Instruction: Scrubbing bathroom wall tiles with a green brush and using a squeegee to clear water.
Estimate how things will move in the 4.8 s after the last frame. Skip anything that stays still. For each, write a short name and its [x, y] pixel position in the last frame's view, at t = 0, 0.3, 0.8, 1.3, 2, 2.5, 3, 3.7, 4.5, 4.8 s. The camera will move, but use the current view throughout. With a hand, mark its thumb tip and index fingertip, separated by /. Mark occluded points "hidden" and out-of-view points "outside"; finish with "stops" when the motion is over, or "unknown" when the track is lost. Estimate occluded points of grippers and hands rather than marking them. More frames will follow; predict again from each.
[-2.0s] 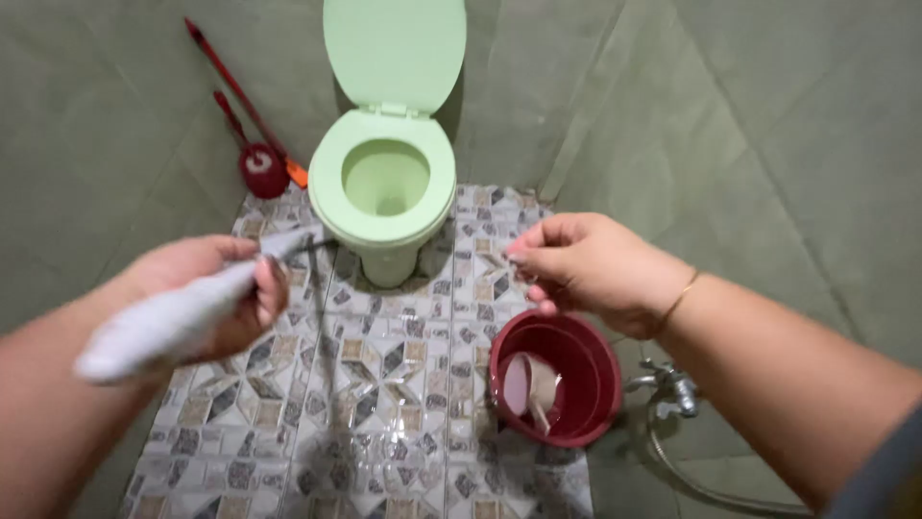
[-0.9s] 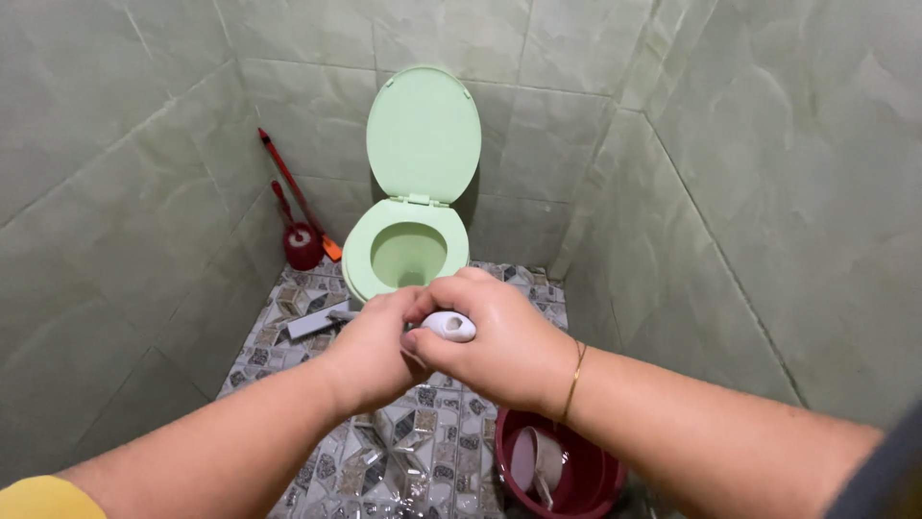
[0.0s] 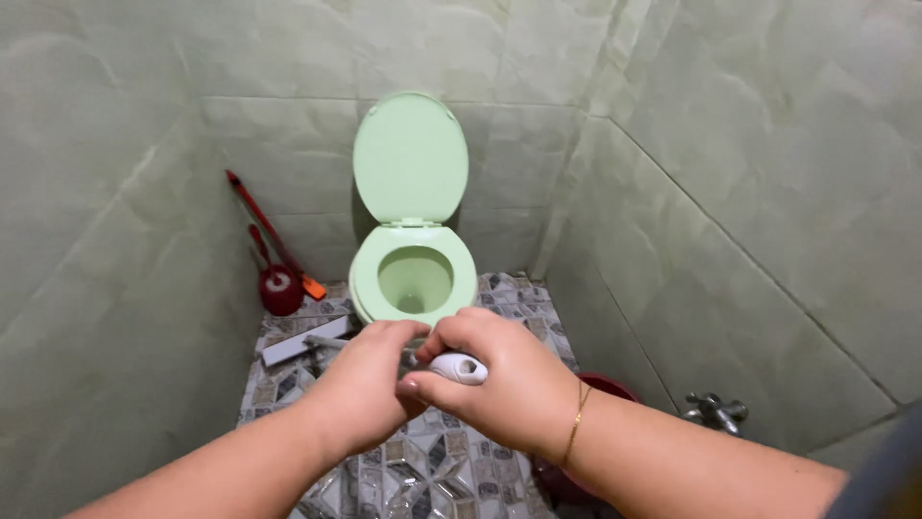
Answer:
white long-handled floor squeegee: [401, 356] [364, 353] [382, 397] [385, 417] [391, 446] [403, 463] [387, 467] [357, 452] [361, 464] [392, 452]
left hand: [427, 395]/[429, 333] [375, 413]/[368, 357] [433, 439]/[442, 364] [422, 452]/[422, 376] [417, 486]/[430, 423] [443, 490]/[455, 482] [456, 459]/[477, 436] [418, 450]/[435, 423] [417, 496]/[429, 461] [437, 508]/[447, 445]
right hand: [408, 385]/[421, 367] [423, 382]/[428, 369] [428, 434]/[427, 413] [429, 441]/[433, 427] [433, 495]/[430, 475] outside/[428, 490] [388, 515]/[400, 498] [336, 485]/[381, 480] outside/[395, 496] [424, 515]/[436, 481]

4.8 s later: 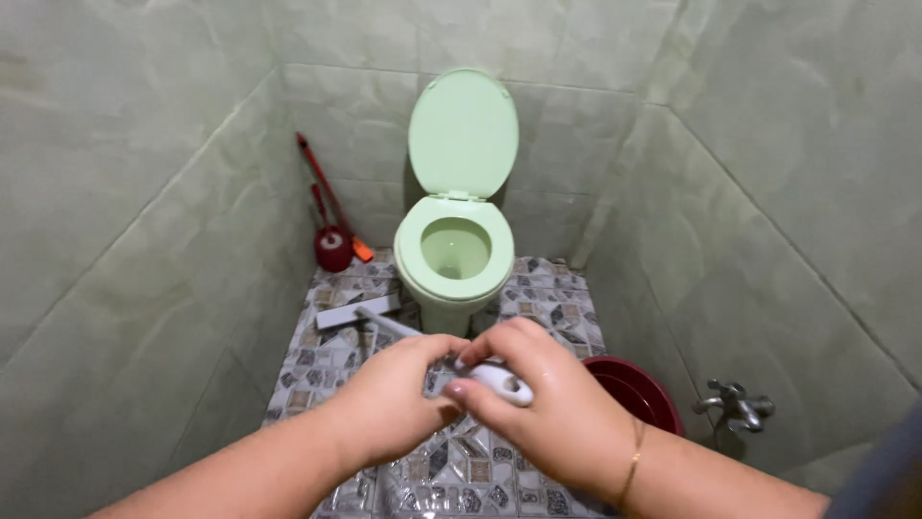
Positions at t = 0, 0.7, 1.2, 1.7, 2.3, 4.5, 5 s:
white long-handled floor squeegee: [429, 346] [523, 355] [549, 326] [489, 346] [503, 307] [450, 385] [445, 391]
left hand: [463, 402]/[478, 357] [610, 397]/[578, 337] [649, 335]/[577, 297] [540, 360]/[509, 321] [619, 325]/[551, 208] [448, 397]/[460, 347] [510, 413]/[462, 366]
right hand: [453, 391]/[466, 369] [564, 413]/[529, 361] [550, 373]/[499, 331] [495, 388]/[445, 352] [462, 327]/[471, 322] unknown

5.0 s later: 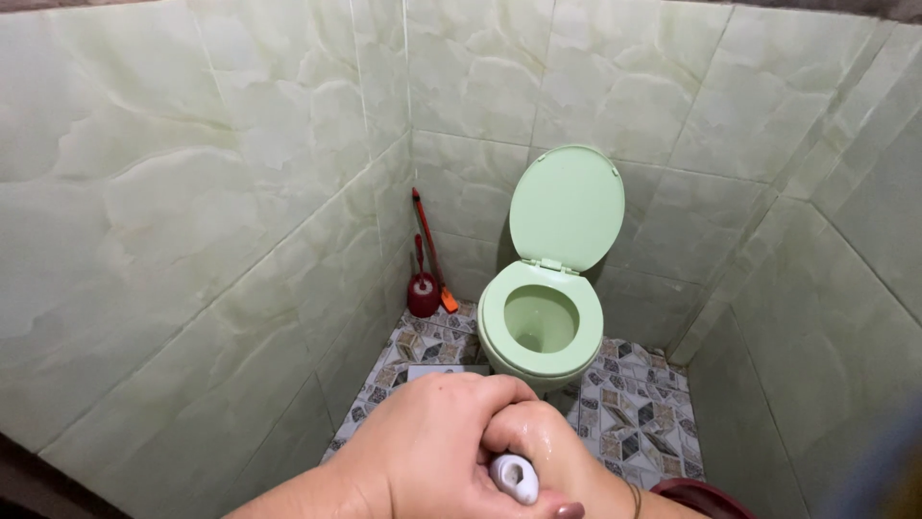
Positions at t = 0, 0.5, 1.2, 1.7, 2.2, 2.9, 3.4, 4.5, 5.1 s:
white long-handled floor squeegee: [507, 470] [510, 484] [547, 504] [528, 442] [503, 412] [645, 454] [595, 441] [437, 393] outside
left hand: [567, 511]/[527, 449] outside/[541, 467] outside [588, 492]/[522, 374] [460, 486]/[417, 404] [449, 484]/[418, 420] [483, 479]/[461, 421] [354, 378]/[369, 341] [416, 383]/[422, 363]

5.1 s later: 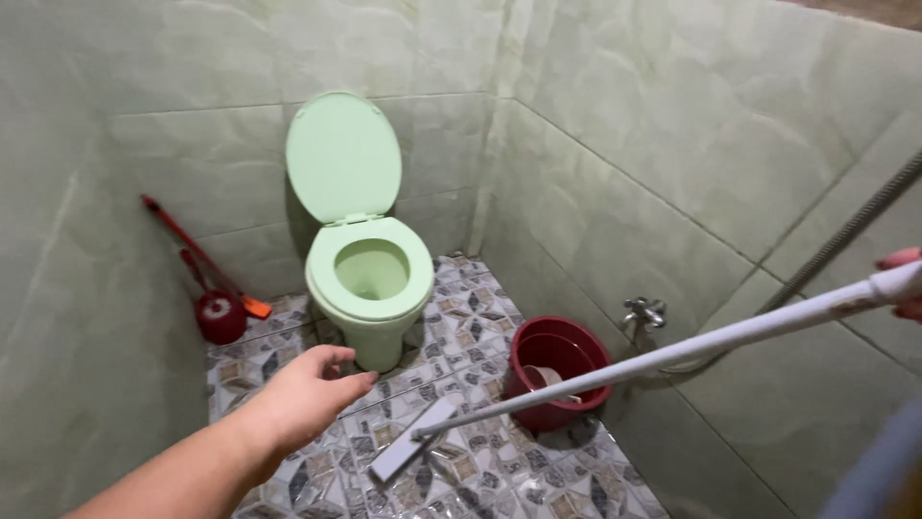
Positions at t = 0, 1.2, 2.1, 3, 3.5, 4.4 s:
white long-handled floor squeegee: [641, 365] [652, 277] [538, 266] [576, 295] [536, 318] [453, 346]
left hand: [376, 372]/[356, 356] [386, 378]/[361, 376] [398, 371]/[371, 360] [569, 326]/[548, 278] [550, 344]/[521, 312] [400, 424]/[363, 338]
right hand: [881, 256]/[850, 249] [804, 196]/[799, 179] [572, 281]/[569, 267] [539, 223]/[554, 270] [590, 267]/[560, 311] [491, 309]/[494, 334]

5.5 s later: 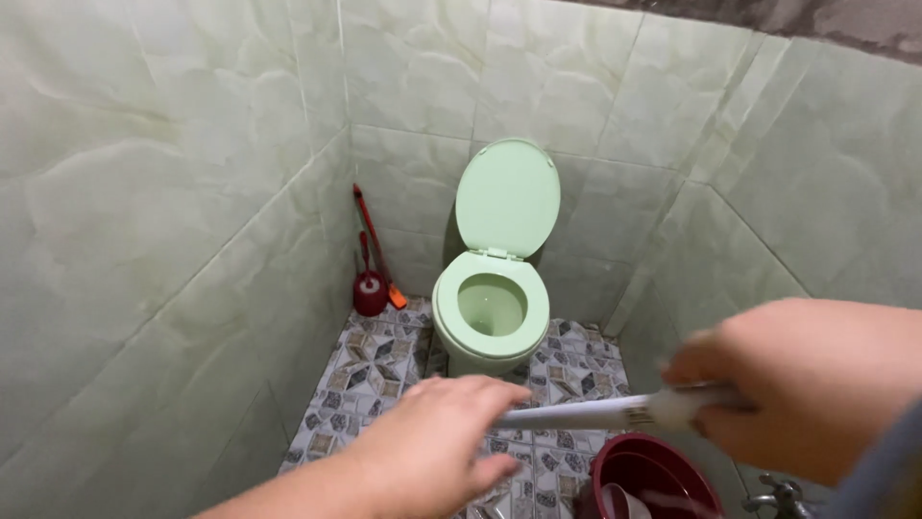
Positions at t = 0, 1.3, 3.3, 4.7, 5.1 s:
white long-handled floor squeegee: [591, 415] [386, 348] hidden [567, 430] [617, 421]
left hand: [517, 468]/[530, 392] [294, 444]/[302, 379] [513, 454]/[518, 367] [562, 452]/[576, 415] [614, 446]/[614, 408]
right hand: [679, 421]/[642, 400] [465, 389]/[466, 400] unknown

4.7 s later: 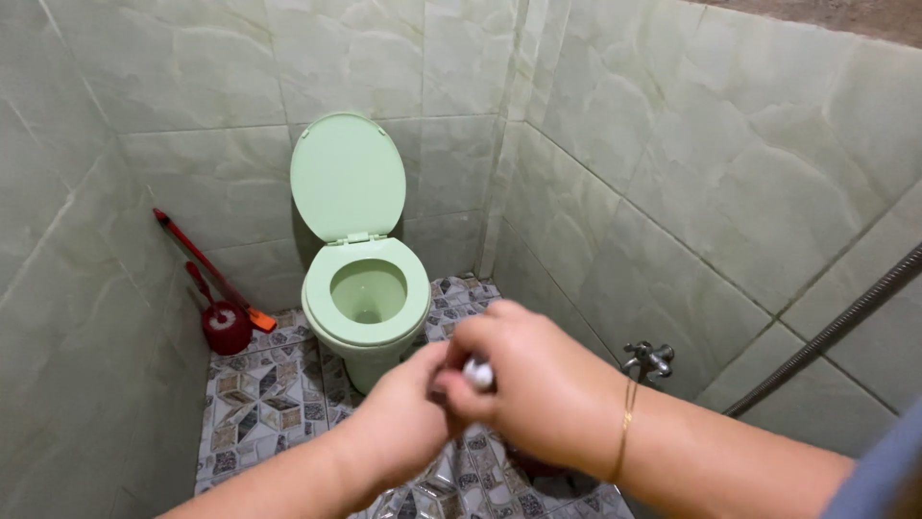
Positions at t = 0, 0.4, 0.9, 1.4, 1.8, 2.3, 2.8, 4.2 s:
white long-handled floor squeegee: [473, 375] [514, 348] [591, 366] [635, 290] [595, 235] [554, 218] [563, 265] [627, 414]
left hand: [475, 395]/[478, 357] [515, 372]/[508, 338] [592, 386]/[589, 320] [665, 318]/[673, 303] [638, 252]/[647, 243] [601, 248]/[610, 241] [604, 314]/[611, 303] outside/[710, 511]
right hand: [440, 385]/[459, 373] [516, 387]/[521, 374] [579, 388]/[577, 354] [634, 310]/[644, 288] [595, 255]/[605, 238] [566, 237]/[565, 223] [591, 290]/[590, 269] [703, 488]/[734, 490]

